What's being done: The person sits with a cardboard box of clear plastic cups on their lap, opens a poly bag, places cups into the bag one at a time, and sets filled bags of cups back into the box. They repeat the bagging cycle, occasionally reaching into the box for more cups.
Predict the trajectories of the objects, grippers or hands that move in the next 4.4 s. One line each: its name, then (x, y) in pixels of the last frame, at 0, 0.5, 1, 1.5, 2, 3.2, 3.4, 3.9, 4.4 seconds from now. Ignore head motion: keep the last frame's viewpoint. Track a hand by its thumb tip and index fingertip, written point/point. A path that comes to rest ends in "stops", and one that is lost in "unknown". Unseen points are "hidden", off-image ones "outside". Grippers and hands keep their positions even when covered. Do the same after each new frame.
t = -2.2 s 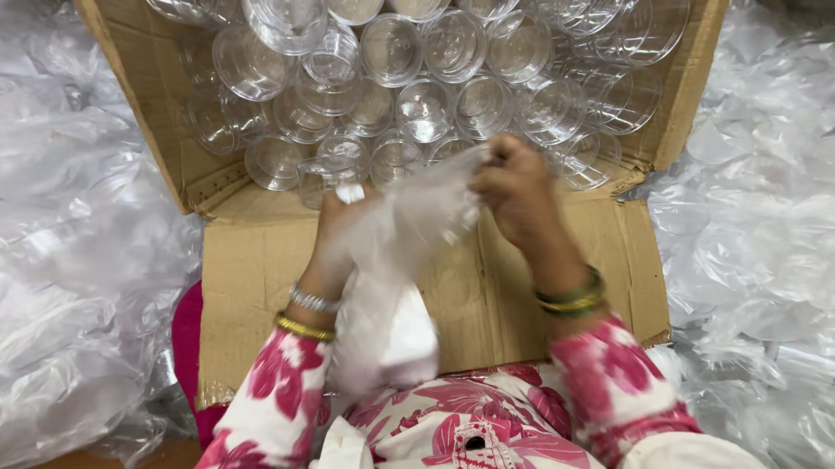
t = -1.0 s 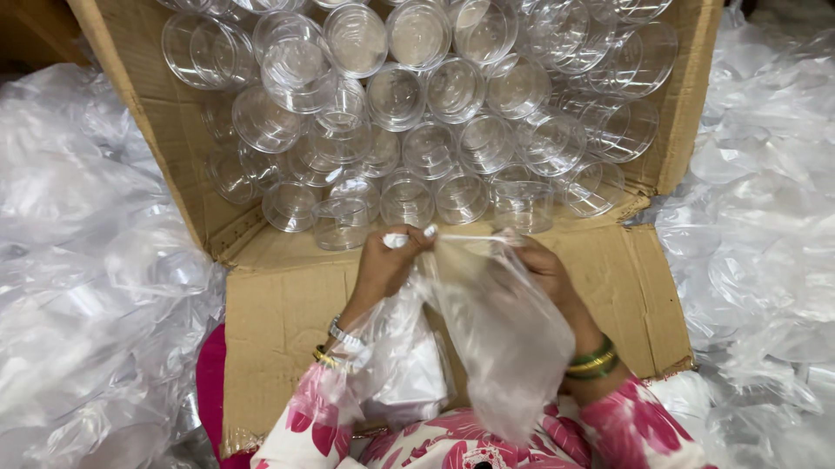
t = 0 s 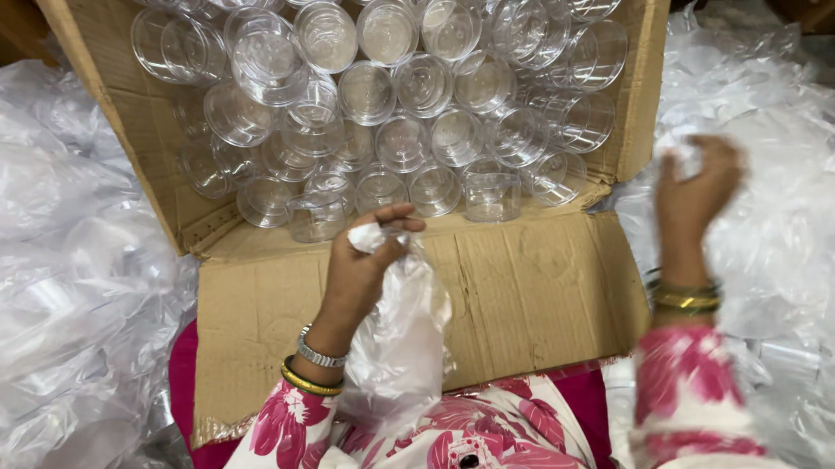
bundle of white poly bags: (398, 326) (380, 330) (374, 343) (359, 302) (377, 344) (382, 330) (385, 333) (365, 359) (349, 344)
clear poly bag: hidden (394, 281) (434, 295) (342, 199) (459, 163) (724, 191) hidden hidden hidden
clear plastic cup: (320, 215) (320, 215) (320, 215) (342, 222) (394, 230) hidden hidden hidden hidden
clear poly bag: hidden hidden hidden hidden hidden hidden hidden (379, 288) (389, 252)
left hand: (403, 243)/(409, 207) (354, 223)/(360, 229) (365, 239)/(362, 240) (307, 209)/(306, 217) (362, 222)/(368, 227) (375, 242)/(375, 216) (391, 247)/(379, 224) (335, 247)/(334, 243) (316, 234)/(316, 235)
right hand: (656, 160)/(674, 149) (422, 232)/(419, 236) (459, 204)/(464, 199) (367, 214)/(360, 208) (405, 210)/(396, 204) (699, 225)/(736, 199) (641, 189)/(666, 164) (395, 234)/(393, 233) (414, 167)/(415, 162)

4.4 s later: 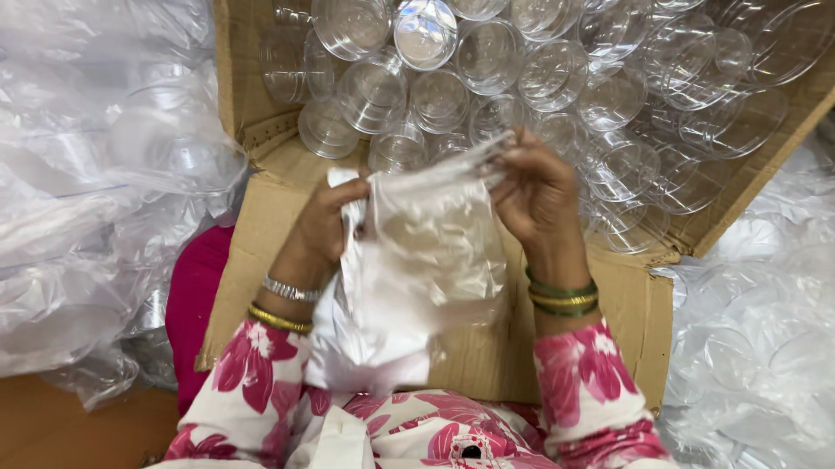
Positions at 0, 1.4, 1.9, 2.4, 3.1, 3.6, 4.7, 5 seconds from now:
bundle of white poly bags: (369, 313) (401, 333) (410, 297) (424, 310) (398, 318) (394, 309) (384, 263) (408, 326)
clear poly bag: (441, 234) (526, 324) (817, 343) (783, 307) hidden hidden hidden hidden
clear plastic cup: (398, 150) (550, 339) hidden hidden hidden hidden hidden hidden
clear poly bag: hidden hidden hidden hidden (443, 259) (411, 238) (412, 167) (460, 268)
clear plastic cup: hidden hidden hidden hidden (398, 149) (398, 149) (403, 145) (437, 223)
left hand: (374, 187)/(373, 188) (460, 221)/(467, 209) (412, 179)/(436, 163) (442, 206)/(441, 155) (413, 208)/(399, 187) (375, 170)/(396, 194) (361, 121)/(373, 127) (404, 184)/(413, 186)
right hand: (504, 158)/(506, 153) (527, 278)/(519, 272) (810, 341)/outside (773, 322)/(803, 319) (487, 201)/(476, 193) (452, 171)/(440, 184) (421, 155)/(425, 144) (458, 225)/(459, 204)

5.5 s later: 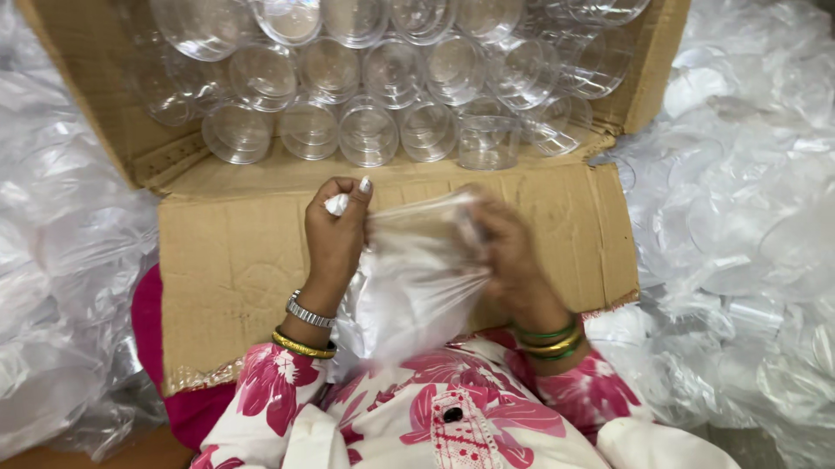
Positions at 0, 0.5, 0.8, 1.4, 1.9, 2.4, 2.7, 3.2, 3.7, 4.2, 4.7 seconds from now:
bundle of white poly bags: (385, 306) (389, 280) (391, 284) (411, 288) (408, 284) (419, 261) (420, 271) (412, 286) (408, 298) (405, 273) (411, 272)
clear poly bag: (420, 274) (769, 189) (755, 164) (745, 172) hidden hidden hidden hidden hidden hidden hidden
clear plastic cup: (424, 261) (768, 189) (754, 164) hidden hidden hidden hidden hidden hidden hidden hidden
clear poly bag: hidden hidden hidden (445, 238) (445, 234) (475, 152) (471, 175) (439, 192) (563, 240) (681, 164) (700, 162)
clear plastic cup: (488, 141) (488, 141) (488, 141) (488, 141) (488, 141) (488, 141) (479, 168) (444, 180) (549, 252) (675, 163) hidden
left hand: (367, 186)/(367, 194) (378, 184)/(387, 161) (396, 213)/(396, 178) (448, 218)/(444, 196) (418, 167)/(431, 181) (445, 147)/(435, 154) (447, 161)/(438, 165) (412, 153)/(427, 164) (435, 185)/(427, 187) (384, 162)/(388, 138) (395, 161)/(404, 151)
right hand: (487, 201)/(474, 203) (761, 166)/(799, 164) (720, 160)/(784, 176) (464, 215)/(456, 204) (481, 191)/(476, 207) (514, 118)/(519, 90) (507, 151)/(506, 141) (470, 177)/(460, 158) (644, 193)/(643, 194) (680, 192)/(713, 172) (597, 124)/(622, 91)

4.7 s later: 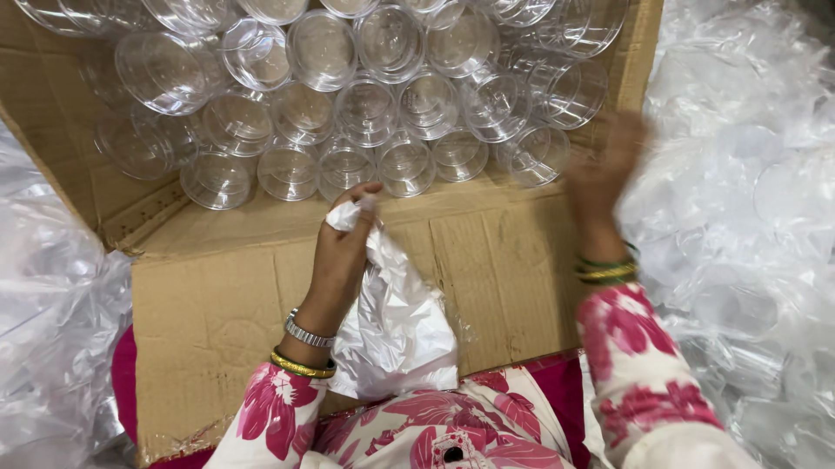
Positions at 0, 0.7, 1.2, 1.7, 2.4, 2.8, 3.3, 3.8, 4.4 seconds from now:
bundle of white poly bags: (394, 313) (382, 305) (387, 327) (398, 333) (401, 287) (392, 327) (379, 317) (385, 321) (384, 314)
clear poly bag: hidden hidden (389, 262) (403, 269) (443, 194) (472, 248) (692, 228) (686, 205) hidden
clear plastic cup: (536, 154) (408, 171) (409, 172) (409, 172) (428, 185) (441, 233) (678, 227) hidden hidden
clear plastic cup: hidden (473, 175) (473, 175) (473, 175) (473, 175) (473, 175) (473, 175) (492, 172) (438, 175)
left hand: (371, 202)/(381, 189) (321, 207)/(362, 192) (352, 226)/(345, 223) (362, 216)/(375, 235) (381, 166)/(372, 174) (411, 213)/(421, 210) (384, 233)/(384, 203) (365, 224)/(360, 191) (311, 212)/(349, 183)
right hand: (579, 147)/(601, 114) (406, 196)/(425, 140) (423, 210)/(419, 206) (431, 208)/(425, 223) (457, 175)/(452, 164) (461, 207)/(451, 188) (825, 211)/(801, 214) (482, 175)/(517, 128) (453, 177)/(479, 150)

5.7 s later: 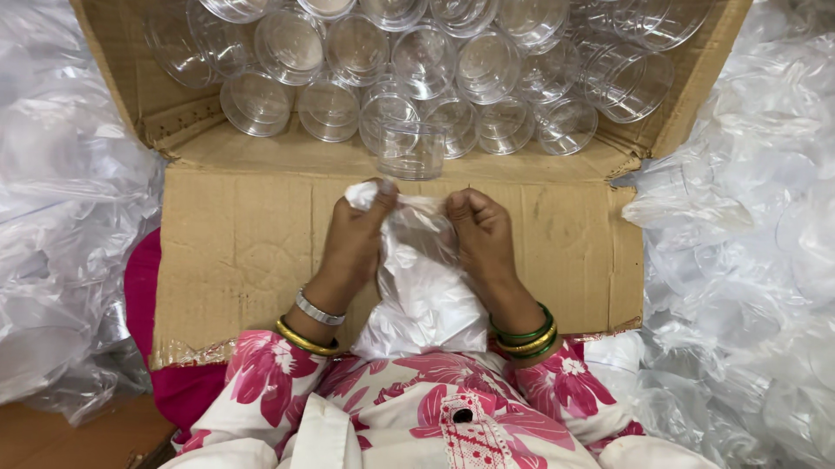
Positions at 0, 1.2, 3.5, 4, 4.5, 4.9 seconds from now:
bundle of white poly bags: (417, 297) (401, 298) (377, 251) (377, 254) (385, 250) (386, 246)
clear poly bag: (420, 234) (436, 251) hidden hidden hidden hidden
clear plastic cup: (411, 150) (429, 195) hidden hidden hidden hidden
clear plastic cup: hidden hidden outside (399, 134) (405, 141) (403, 144)
clear plastic cup: hidden hidden hidden outside (528, 52) (466, 108)
left hand: (388, 183)/(398, 197) (395, 170)/(398, 180) (353, 154)/(343, 159) (353, 156)/(336, 139) (395, 157)/(373, 114) (391, 149)/(371, 119)
right hand: (449, 194)/(440, 211) (470, 196)/(461, 164) outside outside unknown

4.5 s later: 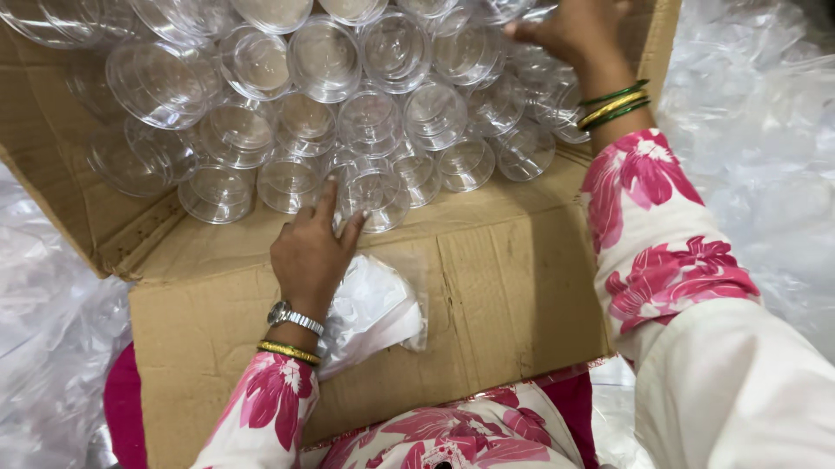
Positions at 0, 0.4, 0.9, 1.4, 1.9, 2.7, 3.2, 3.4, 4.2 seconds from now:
bundle of white poly bags: (369, 310) (370, 305) (371, 303) (373, 306) (377, 302) (392, 324) (409, 319) (422, 330) (429, 333)
clear plastic cup: (369, 198) (368, 200) (359, 195) (361, 197) (360, 201) (347, 204) stops
clear plastic cup: (467, 99) (420, 160) (418, 187) stops
clear plastic cup: hidden (565, 105) (565, 105) (565, 105) (570, 111) (477, 172) stops
left hand: (362, 215)/(332, 179) (357, 208)/(332, 182) (352, 206)/(297, 169) (353, 205)/(314, 168) (351, 203)/(308, 178) (332, 230)/(339, 194) (388, 264)/(368, 221) (404, 267)/(396, 258) (376, 233)/(396, 235)

